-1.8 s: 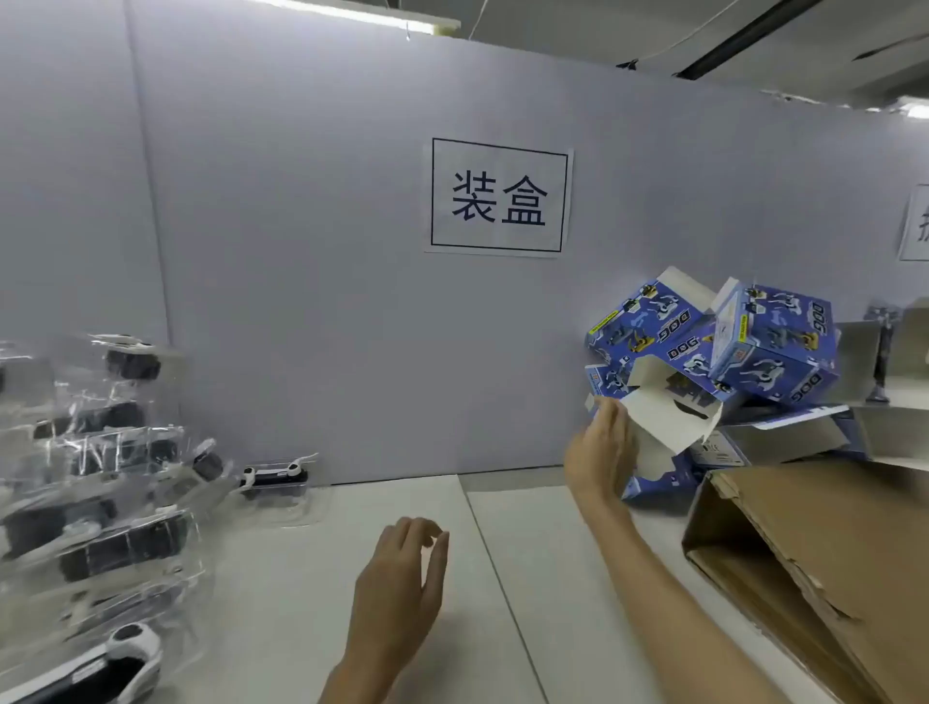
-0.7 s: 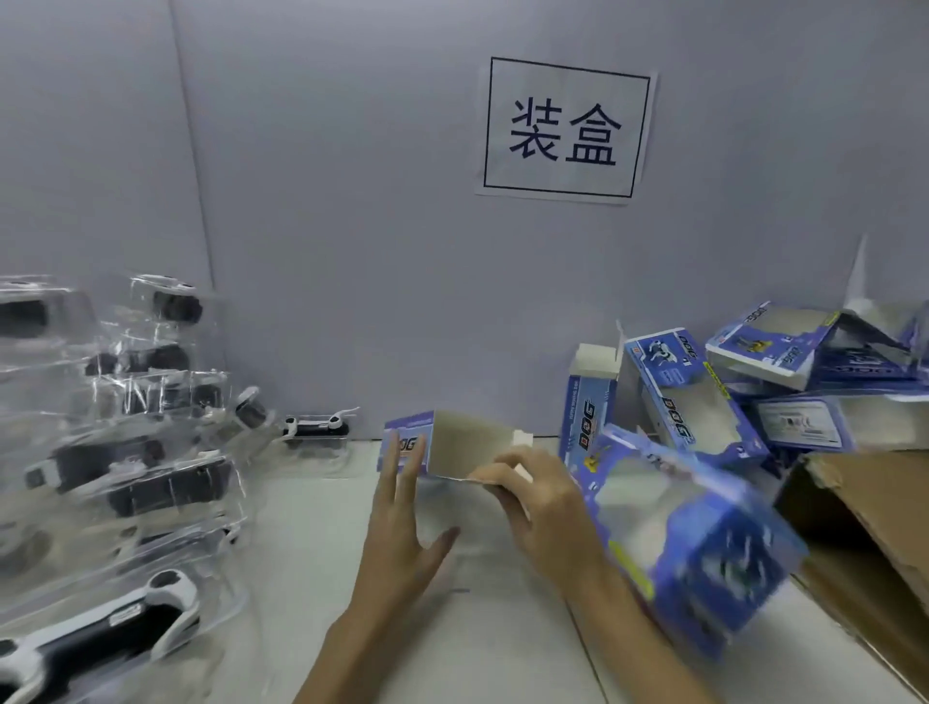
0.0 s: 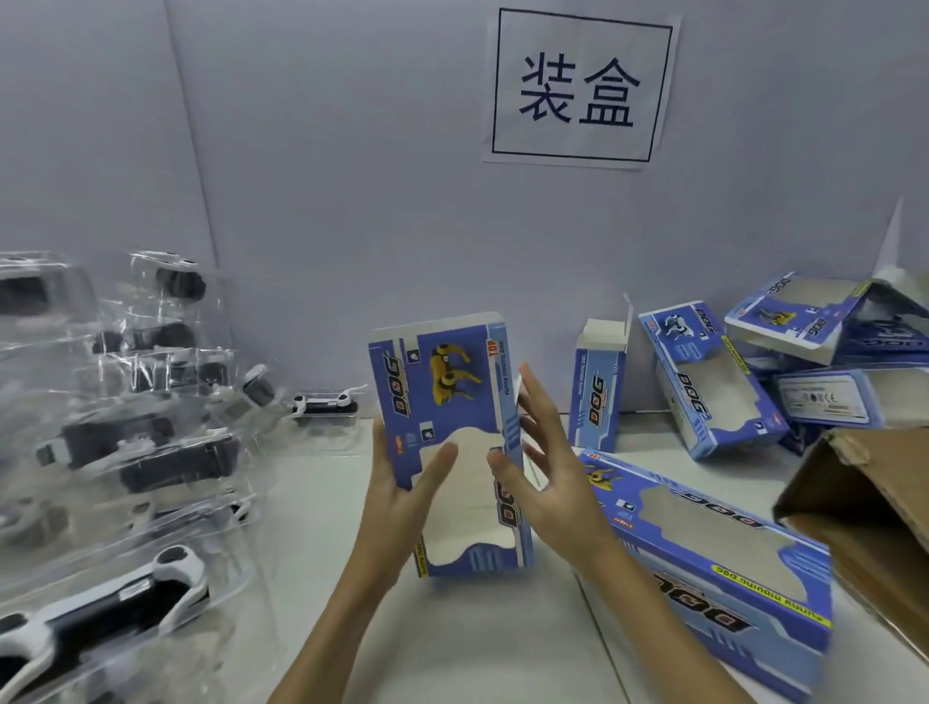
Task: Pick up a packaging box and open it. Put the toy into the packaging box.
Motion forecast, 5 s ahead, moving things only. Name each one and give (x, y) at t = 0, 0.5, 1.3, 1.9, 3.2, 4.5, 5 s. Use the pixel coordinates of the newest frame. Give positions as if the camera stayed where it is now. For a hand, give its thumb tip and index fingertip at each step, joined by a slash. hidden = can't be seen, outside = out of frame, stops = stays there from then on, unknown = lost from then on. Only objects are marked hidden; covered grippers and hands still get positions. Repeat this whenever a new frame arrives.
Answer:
blue DOG toy box: (456, 464) (475, 487) (477, 494) (481, 486) (481, 508) hidden hidden
toy robot dog in clear tray: (102, 621) (102, 621) (102, 621) (102, 621) (102, 621) (102, 621) (105, 578)
left hand: (456, 445)/(418, 403) (475, 465)/(439, 413) (440, 438)/(405, 390) (467, 446)/(426, 391) (448, 435)/(445, 423) unknown
right hand: (486, 452)/(521, 372) (496, 441)/(515, 400) (468, 463)/(531, 384) (511, 432)/(533, 396) (516, 433)/(517, 421) (355, 463)/(338, 423) (192, 539)/(203, 459)

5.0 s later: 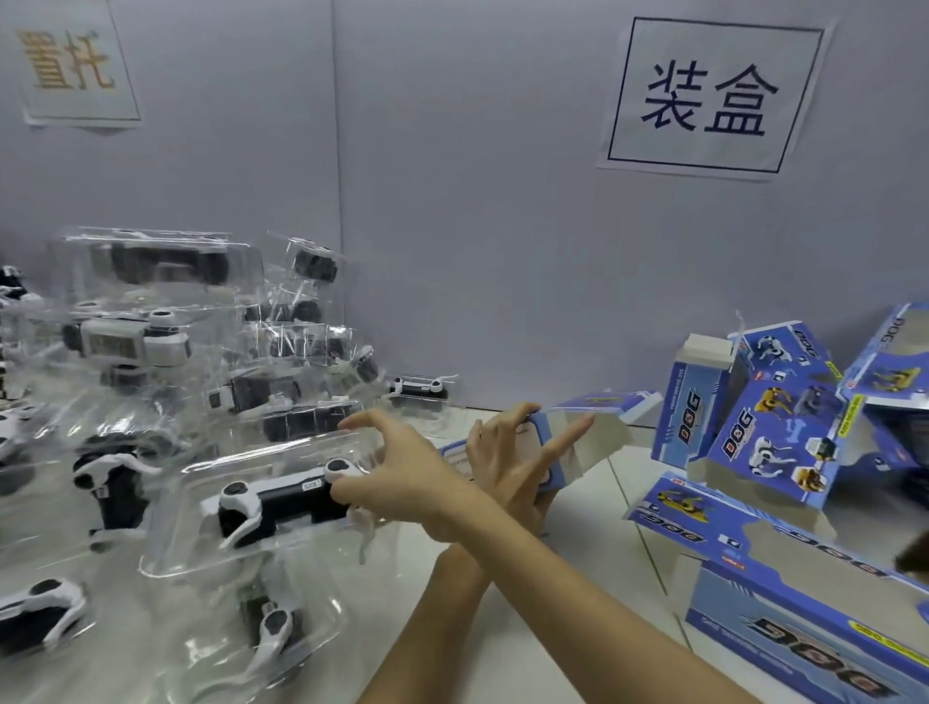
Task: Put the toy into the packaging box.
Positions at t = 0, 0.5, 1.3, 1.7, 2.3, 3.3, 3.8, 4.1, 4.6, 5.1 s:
blue DOG toy box: hidden (517, 463) (507, 441) (508, 433) (521, 438) (485, 450) (481, 453) (483, 452) (493, 436) (505, 443)
toy robot dog in clear tray: (283, 501) (523, 358) (665, 418) (611, 462) (630, 456) (594, 435) (599, 442) (609, 410) (584, 366) (613, 404)
right hand: (336, 484)/(342, 419) (556, 346)/(569, 320) (687, 437)/(695, 395) (640, 469)/(628, 423) (642, 449)/(663, 410) (592, 446)/(643, 396) (607, 447)/(655, 426) (618, 414)/(662, 384) (602, 407)/(635, 370) (589, 418)/(597, 398)

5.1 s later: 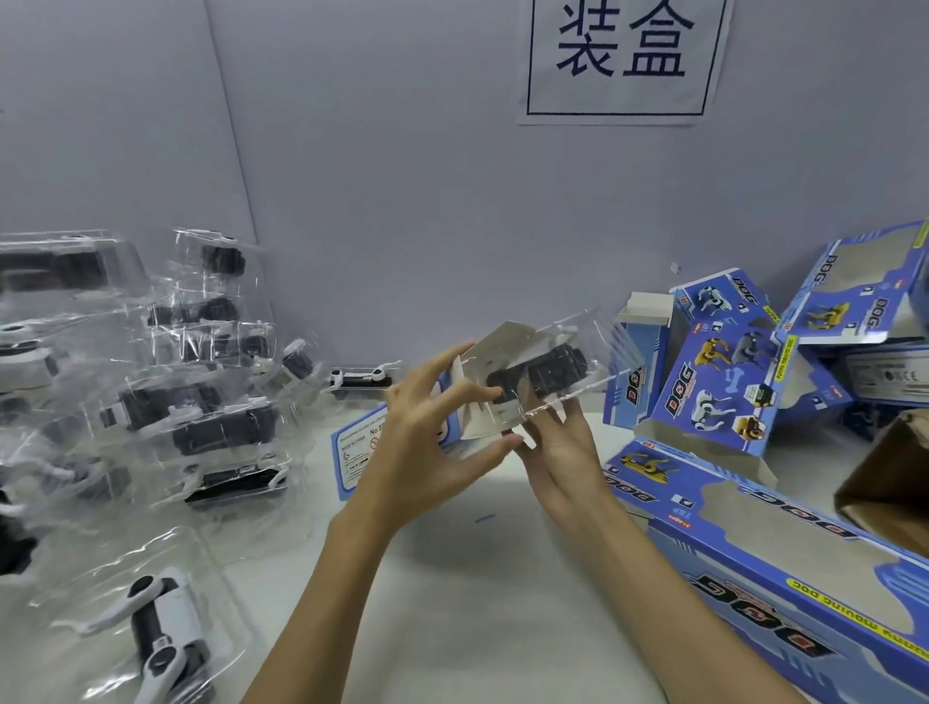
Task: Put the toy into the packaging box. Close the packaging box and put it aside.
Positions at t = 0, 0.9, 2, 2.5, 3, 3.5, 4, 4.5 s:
blue DOG toy box: (421, 428) (435, 419) (490, 477) (489, 473) (489, 471) (461, 435) stops
toy robot dog in clear tray: (537, 373) (483, 404) hidden hidden hidden hidden hidden hidden
left hand: (510, 427)/(498, 397) (466, 431)/(446, 360) (472, 397)/(470, 400) (457, 385)/(449, 374) (450, 398)/(450, 389) (529, 456)/(432, 361) (525, 489)/(466, 377) (530, 490)/(470, 376)
right hand: (516, 391)/(528, 368) (565, 390)/(523, 376) (525, 396)/(514, 392) (526, 398)/(534, 375) (522, 410)/(518, 386) (521, 400)/(527, 385) (523, 411)/(523, 361) (516, 414)/(512, 364)

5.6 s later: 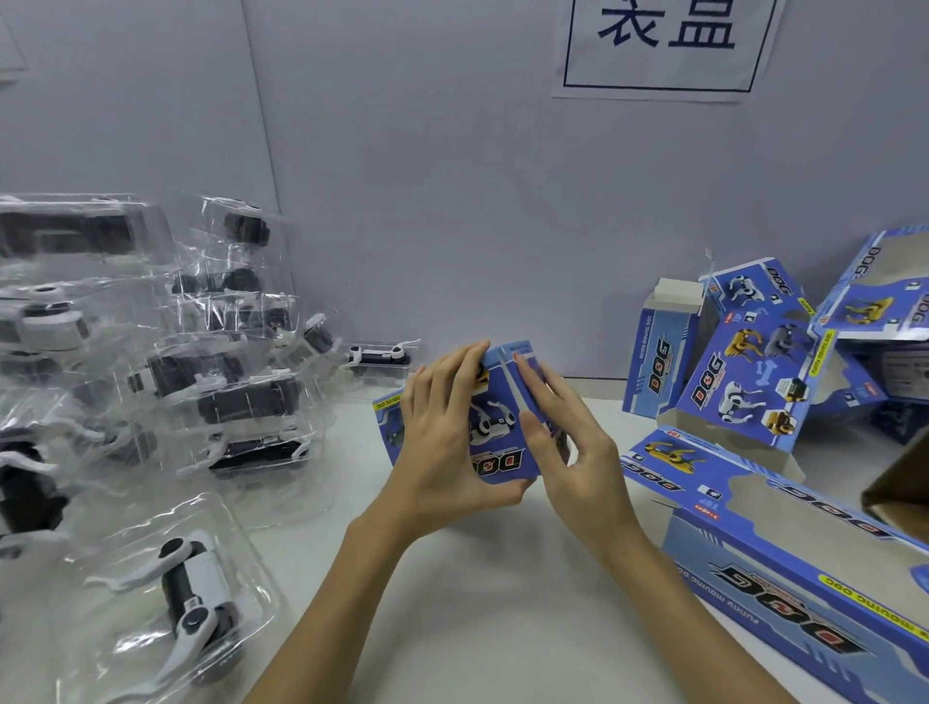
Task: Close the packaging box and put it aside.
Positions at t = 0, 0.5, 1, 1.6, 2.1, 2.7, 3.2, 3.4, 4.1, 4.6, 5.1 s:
blue DOG toy box: (472, 418) (468, 405) (466, 409) (464, 408) (469, 406) (477, 421) (517, 420) (500, 401) (504, 387) (493, 396) (514, 405)
left hand: (535, 467)/(483, 347) (527, 441)/(453, 329) (530, 449)/(500, 363) (526, 447)/(492, 351) (531, 450)/(460, 342) (556, 462)/(493, 353) (511, 471)/(482, 389) (474, 406)/(428, 372) (450, 380)/(454, 373) (425, 383)/(446, 382) (420, 391)/(425, 365)
right hand: (528, 418)/(532, 361) (511, 424)/(529, 358) (531, 410)/(531, 354) (514, 427)/(524, 360) (517, 425)/(527, 358) (526, 417)/(532, 353) (602, 377)/(576, 360) (594, 387)/(581, 359) (600, 381)/(575, 413) (563, 399)/(577, 353) (579, 402)/(594, 356)

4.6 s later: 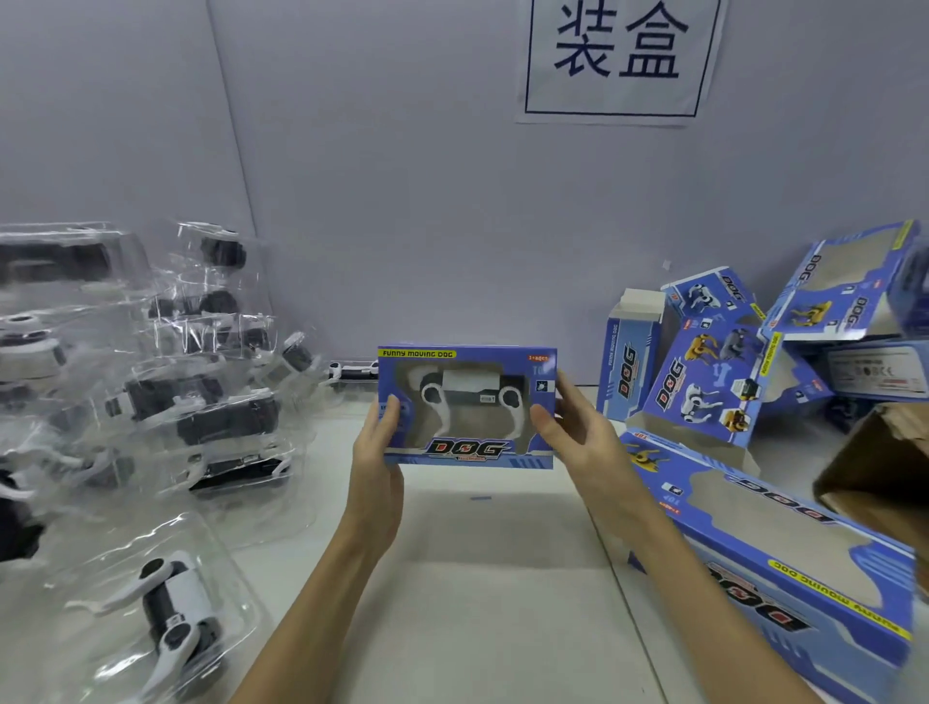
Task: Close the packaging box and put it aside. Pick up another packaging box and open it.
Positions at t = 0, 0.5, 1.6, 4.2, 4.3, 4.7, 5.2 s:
blue DOG toy box: (467, 406) (487, 415) outside hidden hidden hidden hidden
blue DOG toy box: (777, 563) (777, 563) (725, 530) hidden (546, 401) (523, 442) (526, 461)
toy robot dog in clear tray: (470, 398) (492, 403) hidden hidden hidden hidden hidden
left hand: (401, 396)/(421, 395) (397, 404)/(402, 379) (470, 421)/(486, 440) (519, 380)/(495, 357) (500, 389)/(457, 359) (465, 382)/(444, 345) (505, 399)/(488, 375)
right hand: (531, 406)/(544, 363) (545, 408)/(559, 365) (564, 444)/(607, 408) unknown

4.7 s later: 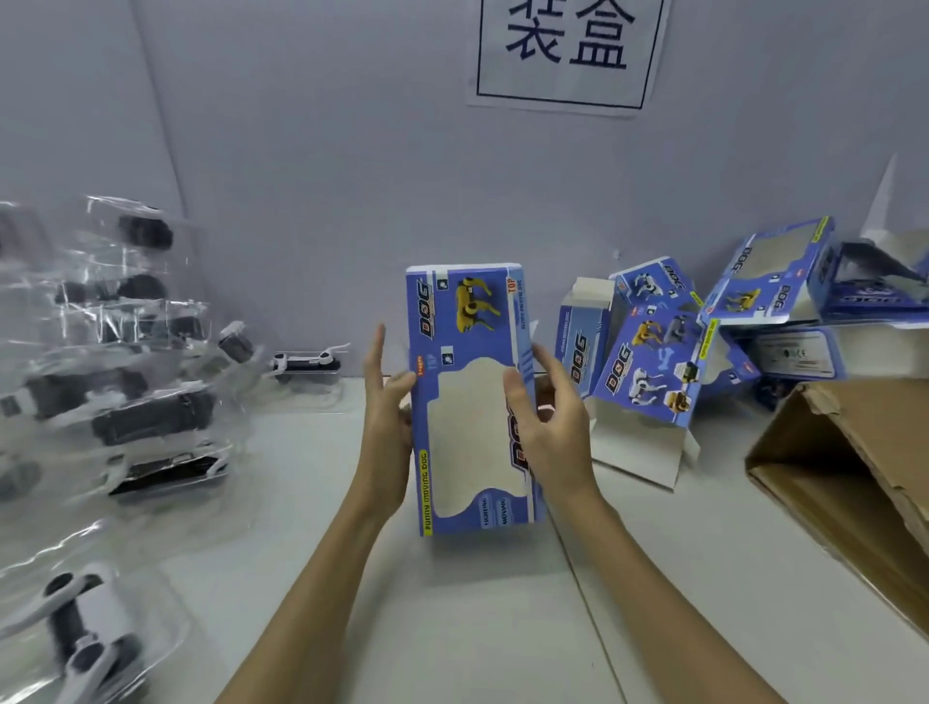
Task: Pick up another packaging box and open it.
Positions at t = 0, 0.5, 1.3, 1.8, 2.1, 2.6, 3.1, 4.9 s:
blue DOG toy box: (475, 428) (478, 447) (473, 440) (481, 466) (477, 463) (472, 462) (455, 417) hidden
left hand: (416, 369)/(394, 331) (456, 385)/(439, 361) (455, 385)/(400, 329) (456, 396)/(448, 376) (451, 392)/(421, 343) (420, 373)/(436, 343) (514, 459)/(430, 354) unknown
right hand: (509, 373)/(528, 343) (489, 386)/(527, 332) (484, 395)/(526, 336) (515, 376)/(516, 369) (515, 374)/(530, 341) (521, 390)/(509, 359) (521, 384)/(528, 375) (254, 497)/(246, 468)

